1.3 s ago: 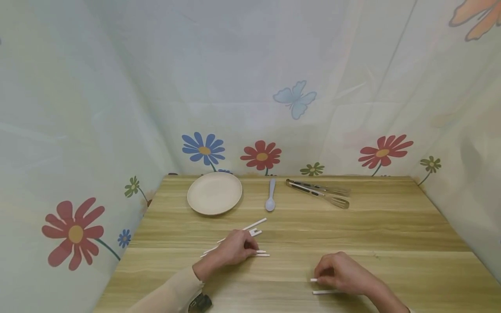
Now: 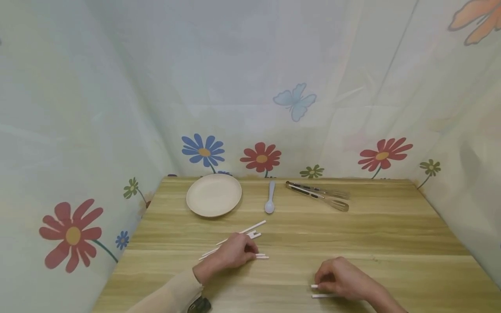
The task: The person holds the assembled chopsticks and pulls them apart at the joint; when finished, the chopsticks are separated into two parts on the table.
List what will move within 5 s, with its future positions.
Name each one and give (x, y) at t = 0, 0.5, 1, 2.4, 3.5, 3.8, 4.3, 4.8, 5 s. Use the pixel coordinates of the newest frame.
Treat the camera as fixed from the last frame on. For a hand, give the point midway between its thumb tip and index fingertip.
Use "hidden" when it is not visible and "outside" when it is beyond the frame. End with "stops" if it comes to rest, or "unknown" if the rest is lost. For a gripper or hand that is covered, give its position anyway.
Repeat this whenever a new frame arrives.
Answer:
left hand: (252, 253) (252, 252) (252, 252) (250, 251) (239, 244) (237, 243) (233, 243) stops

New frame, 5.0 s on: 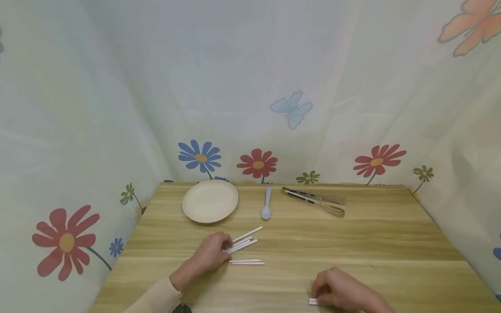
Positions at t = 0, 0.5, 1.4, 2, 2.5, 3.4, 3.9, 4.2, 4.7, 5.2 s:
white chopstick tip half: hidden hidden hidden hidden (222, 250) (230, 241) (237, 238) (240, 237) (246, 237) (250, 237)
white chopstick handle half: (244, 245) (243, 244) (243, 243) (245, 244) (249, 240) (258, 236) (265, 235) (269, 235) (274, 236) (279, 237)
left hand: (228, 249) (227, 249) (227, 249) (227, 247) (230, 242) (239, 236) (245, 234) (247, 234) (251, 234) (255, 235)
right hand: (307, 296) (309, 297) (308, 296) (308, 292) (302, 276) (288, 254) (283, 246) (280, 242) (274, 233) (269, 231)

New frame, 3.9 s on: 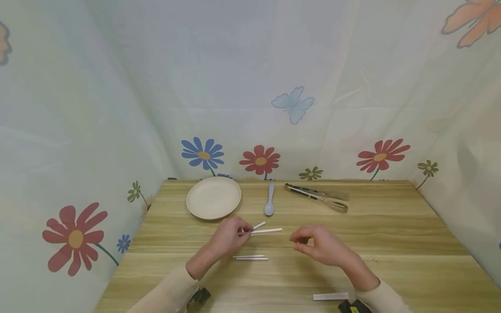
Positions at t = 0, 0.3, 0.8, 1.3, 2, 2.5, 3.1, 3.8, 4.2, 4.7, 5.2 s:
white chopstick tip half: (240, 234) (243, 233) (249, 233) (253, 233) (258, 233) (234, 223) (243, 232) (246, 240) (247, 242) (248, 245) (249, 249)
white chopstick handle half: (268, 230) (271, 231) (276, 232) (282, 232) (285, 233) (322, 225) (315, 234) (320, 247) (321, 254) (323, 261) (325, 269)
left hand: (248, 230) (250, 230) (254, 230) (258, 231) (262, 231) (239, 224) (246, 230) (250, 238) (250, 240) (249, 242) (250, 246)
right hand: (286, 242) (283, 238) (277, 229) (272, 227) (269, 231) (302, 224) (298, 232) (302, 245) (302, 252) (304, 259) (306, 267)

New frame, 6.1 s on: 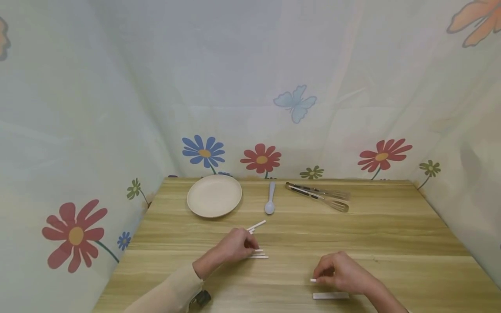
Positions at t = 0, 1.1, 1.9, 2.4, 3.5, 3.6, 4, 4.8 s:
white chopstick handle half: (326, 280) (327, 287) (328, 290) stops
left hand: (251, 247) (251, 250) (250, 249) (250, 249) (250, 250) (250, 250) (249, 248) (242, 241)
right hand: (308, 278) (310, 285) (311, 288) stops

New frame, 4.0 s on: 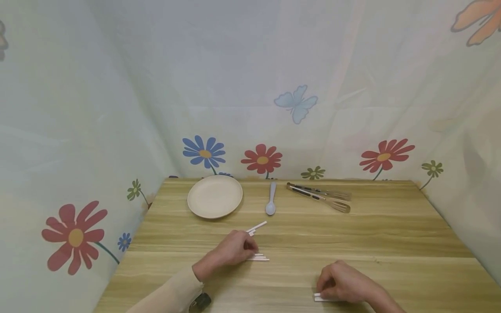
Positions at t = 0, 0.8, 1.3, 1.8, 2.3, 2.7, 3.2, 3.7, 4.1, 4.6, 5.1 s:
left hand: (250, 249) (243, 242) (239, 242) (236, 241) (233, 242) (232, 242) (229, 240) (226, 238) stops

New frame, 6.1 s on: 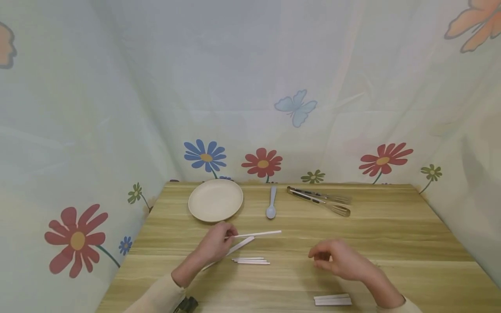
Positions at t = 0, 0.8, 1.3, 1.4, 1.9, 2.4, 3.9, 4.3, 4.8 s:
white chopstick tip half: (236, 237) (249, 236) (256, 238) (257, 238) (263, 239) (236, 234) (248, 247) stops
white chopstick handle half: (266, 233) (281, 234) (288, 237) (290, 238) (295, 240) (332, 234) (324, 260) (325, 263) (326, 269)
left hand: (231, 235) (242, 234) (250, 236) (251, 236) (257, 237) (232, 234) (240, 245) stops
right hand: (305, 258) (291, 238) (287, 236) (286, 236) (281, 238) (312, 235) (307, 259) (308, 262) (309, 267)

